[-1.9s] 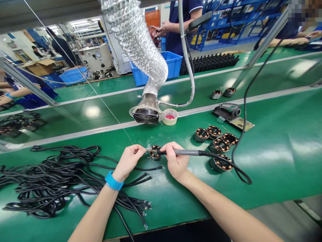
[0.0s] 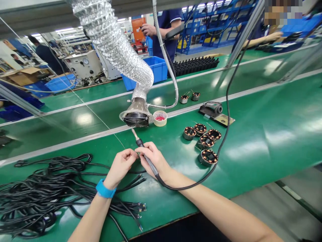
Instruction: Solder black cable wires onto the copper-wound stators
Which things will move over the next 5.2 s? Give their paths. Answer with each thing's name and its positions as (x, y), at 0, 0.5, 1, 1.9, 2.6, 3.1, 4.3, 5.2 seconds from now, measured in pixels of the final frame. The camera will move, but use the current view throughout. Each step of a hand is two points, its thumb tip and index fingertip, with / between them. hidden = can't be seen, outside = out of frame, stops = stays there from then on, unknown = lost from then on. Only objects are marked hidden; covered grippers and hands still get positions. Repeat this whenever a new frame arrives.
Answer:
grey soldering iron: (148, 160) (153, 152) (167, 157) (173, 159) (152, 159) (148, 155) (152, 152) (148, 155)
copper-wound stator: hidden (146, 153) (146, 154) (146, 154) (145, 155) (145, 154) (146, 152) (140, 145)
black cable: (129, 163) (128, 162) (128, 162) (129, 162) (128, 162) (124, 162) (123, 170) (132, 169)
right hand: (143, 157)/(135, 151) (146, 153)/(142, 144) (154, 148)/(149, 152) (160, 148)/(152, 158) (143, 157)/(141, 150) (143, 158)/(137, 149) (147, 158)/(142, 146) (145, 154)/(139, 149)

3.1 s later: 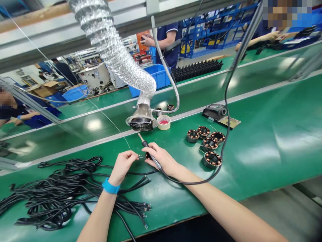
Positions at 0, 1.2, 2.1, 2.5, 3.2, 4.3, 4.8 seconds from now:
grey soldering iron: (152, 157) (156, 154) (152, 157) (156, 154) (165, 154) (158, 155) (161, 154)
copper-wound stator: (149, 157) (150, 154) (144, 147) (142, 145) (141, 139) stops
black cable: (130, 163) (129, 171) (138, 170) (132, 161) (129, 156) stops
left hand: (138, 154)/(139, 159) (144, 154)/(140, 158) (146, 154)/(143, 158) (140, 139)/(139, 142) (122, 136)/(121, 138) (128, 121)/(129, 119) unknown
right hand: (147, 160)/(142, 152) (151, 160)/(146, 148) (149, 156)/(143, 151) (154, 150)/(148, 144) (159, 149)/(157, 143) (154, 149)/(148, 145) (156, 151)/(152, 145)

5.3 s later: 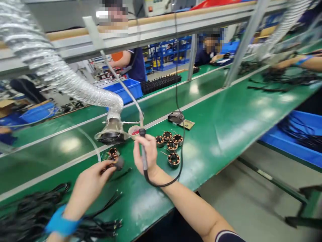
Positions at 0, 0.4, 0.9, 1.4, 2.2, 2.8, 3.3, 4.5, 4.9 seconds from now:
grey soldering iron: (143, 152) (154, 149) (143, 165) (137, 163) (139, 165) (139, 163) (124, 165) (120, 160) (120, 161)
copper-wound stator: (118, 163) (144, 154) (131, 168) (131, 166) (131, 167) (130, 166) (116, 170) (113, 171) (113, 172)
copper-wound stator: (114, 157) (152, 148) stops
black cable: (109, 181) (109, 181) (109, 181) (109, 181) (109, 181) (115, 180) (93, 183) (91, 180) (93, 178)
left hand: (120, 170)/(118, 165) (143, 159)/(148, 151) (120, 162)/(122, 163) (125, 162)/(126, 167) (123, 160)/(125, 163) (124, 177)/(124, 176) (106, 168)/(107, 166) (108, 169)/(110, 170) (109, 169)/(112, 165)
right hand: (137, 145)/(135, 138) (148, 143)/(146, 137) (133, 168)/(134, 157) (131, 169)/(128, 159) (133, 170)/(129, 160) (132, 169)/(130, 159) (119, 172)/(114, 161) (108, 164)/(112, 155) (108, 165)/(112, 155)

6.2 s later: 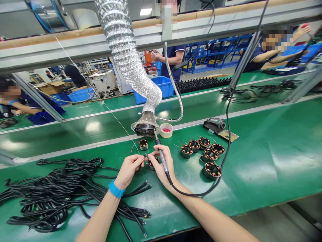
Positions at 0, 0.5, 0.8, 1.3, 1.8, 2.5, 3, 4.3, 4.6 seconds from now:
grey soldering iron: (162, 157) (161, 157) (159, 159) (155, 163) (158, 159) (171, 157) (167, 159) stops
left hand: (145, 156)/(145, 164) (148, 160)/(146, 163) (147, 159)/(144, 161) (152, 170)/(150, 168) (145, 161)/(143, 164) (143, 156)/(140, 160) stops

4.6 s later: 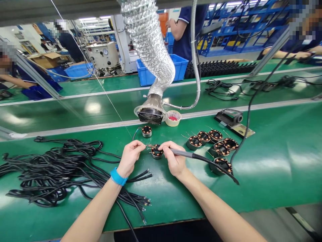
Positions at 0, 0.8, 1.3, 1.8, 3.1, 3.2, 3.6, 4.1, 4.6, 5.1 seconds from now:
grey soldering iron: (178, 152) (181, 153) (178, 151) (167, 149) (183, 151) (185, 154) (180, 156) (183, 155) (183, 154) (186, 154)
right hand: (165, 146)/(159, 150) (167, 145)/(161, 149) (164, 144)/(159, 147) (156, 142)/(152, 140) (167, 145)/(162, 145) (169, 146)/(163, 150) (165, 149)/(159, 154) (168, 148)/(161, 152) stops

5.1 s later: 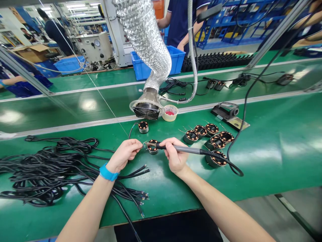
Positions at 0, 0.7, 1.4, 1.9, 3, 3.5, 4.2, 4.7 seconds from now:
grey soldering iron: (183, 149) (159, 149) (153, 153) (156, 150) (188, 163) (182, 163) (186, 161) (184, 161)
right hand: (167, 142)/(159, 145) (151, 144)/(145, 137) (149, 152)/(142, 143) (150, 152)/(146, 141) (171, 152)/(164, 155) (166, 154)/(159, 158) stops

